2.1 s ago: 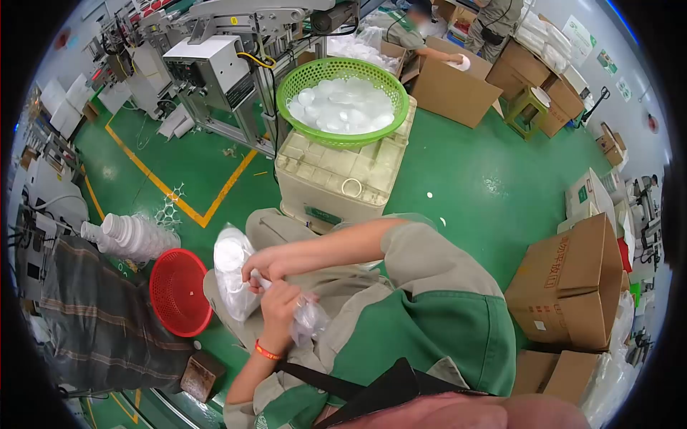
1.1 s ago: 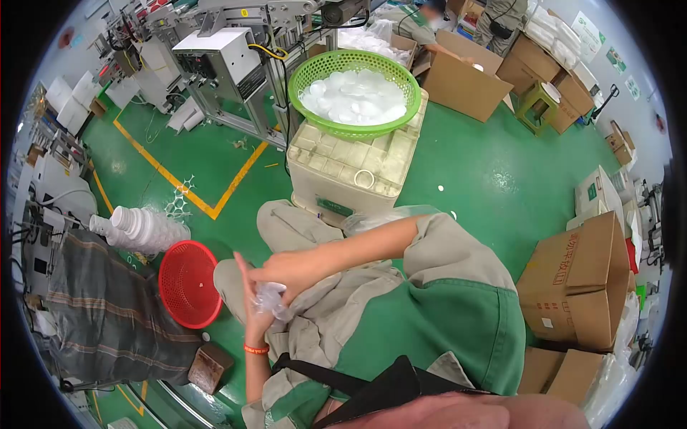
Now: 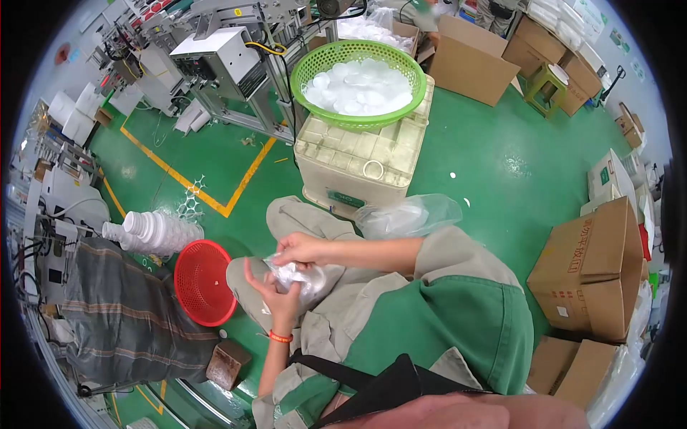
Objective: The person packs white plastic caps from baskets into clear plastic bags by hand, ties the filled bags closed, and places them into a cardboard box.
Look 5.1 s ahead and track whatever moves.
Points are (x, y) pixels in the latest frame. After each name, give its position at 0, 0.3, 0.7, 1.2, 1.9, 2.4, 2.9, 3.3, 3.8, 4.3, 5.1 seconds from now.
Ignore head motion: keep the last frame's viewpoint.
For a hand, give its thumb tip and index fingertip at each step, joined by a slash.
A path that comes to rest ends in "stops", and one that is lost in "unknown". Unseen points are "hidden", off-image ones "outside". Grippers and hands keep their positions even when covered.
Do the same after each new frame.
clear plastic bag of white caps: (302, 282) (302, 278) (298, 270) (301, 287) (296, 290) (276, 280) (291, 279) (300, 282) (303, 290) (322, 249) (312, 266)
left hand: (296, 281)/(250, 261) (282, 279)/(280, 270) (282, 275)/(279, 269) (296, 287)/(297, 276) (280, 274)/(289, 272) (321, 292)/(297, 252) (309, 295)/(300, 277) (308, 294)/(306, 288) (293, 309)/(290, 303) (323, 292)/(301, 265) (307, 281)/(287, 254)
right hand: (273, 262)/(278, 259) (289, 258)/(295, 241) (299, 276)/(296, 260) (302, 266)/(295, 253) (287, 279)/(288, 265) (296, 289)/(300, 287) (309, 274)/(321, 281) (318, 299)/(324, 271) (320, 290)/(354, 283) (295, 308)/(316, 299) (264, 260)/(296, 270)

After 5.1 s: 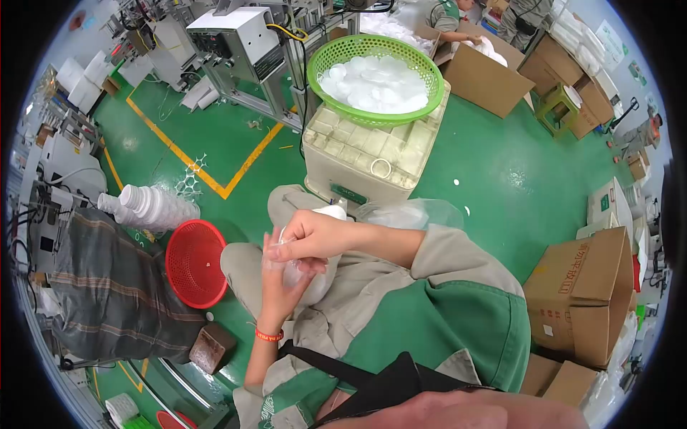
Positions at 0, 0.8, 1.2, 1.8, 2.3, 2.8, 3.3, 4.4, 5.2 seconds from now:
clear plastic bag of white caps: (317, 263) (311, 266) (308, 257) (310, 259) (311, 255) (312, 257) (310, 257) (295, 258) (295, 260)
left hand: (307, 276)/(289, 246) (315, 277)/(301, 261) (317, 280)/(293, 252) (314, 281)/(290, 259) (314, 278)/(290, 259) (314, 279)/(290, 263) (313, 279)/(289, 258) (268, 260)/(269, 252) (267, 257)/(275, 249)
right hand: (271, 254)/(302, 267) (271, 245)/(279, 259) (290, 226)/(287, 214) (292, 228)/(293, 226) (292, 228)/(294, 227) (294, 229)/(296, 228) (293, 227)/(295, 228) (294, 221)/(294, 220) (295, 223)/(295, 222)

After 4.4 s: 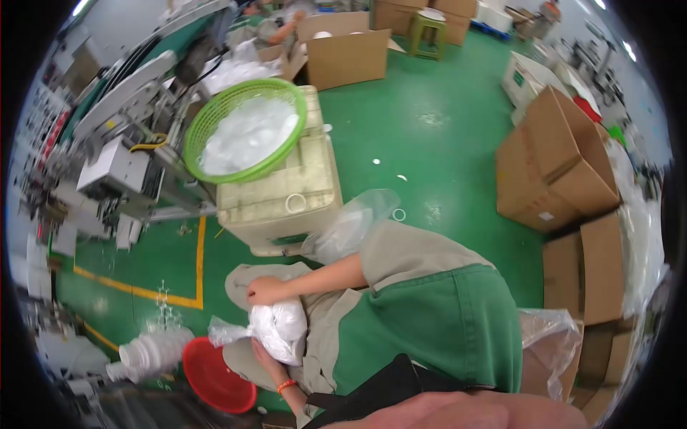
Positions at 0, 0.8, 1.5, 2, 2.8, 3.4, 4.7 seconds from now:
left hand: (257, 342)/(254, 334) (253, 341)/(256, 330) (253, 340)/(257, 333) (255, 341)/(255, 334) (253, 340)/(263, 326) (257, 336)/(269, 322) (253, 363)/(240, 349)
right hand: (251, 301)/(252, 299) (252, 302)/(252, 301) (250, 300)/(251, 300) (249, 301)/(250, 301) (250, 302)/(250, 302) (288, 332)/(251, 320) (239, 401)/(237, 402)

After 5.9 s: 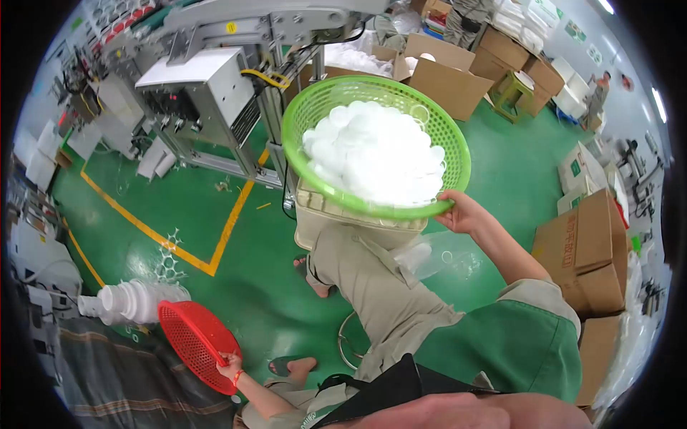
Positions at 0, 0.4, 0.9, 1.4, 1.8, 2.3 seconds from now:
green basket of white caps: (376, 150) (303, 270) (259, 312) (272, 314) (285, 316) (285, 316)
red plastic basket: (200, 345) (145, 382) (190, 389) (236, 339) (383, 174) (363, 115)
left hand: (214, 361)/(222, 351) (193, 423)/(194, 409) outside (271, 426)/(270, 422) (304, 311)/(295, 285) (249, 210)/(220, 199)
right hand: (440, 197)/(434, 199) (393, 284)/(386, 278) (294, 321)/(294, 318) (311, 239)/(290, 263) (462, 200)/(448, 197) (403, 138)/(392, 143)

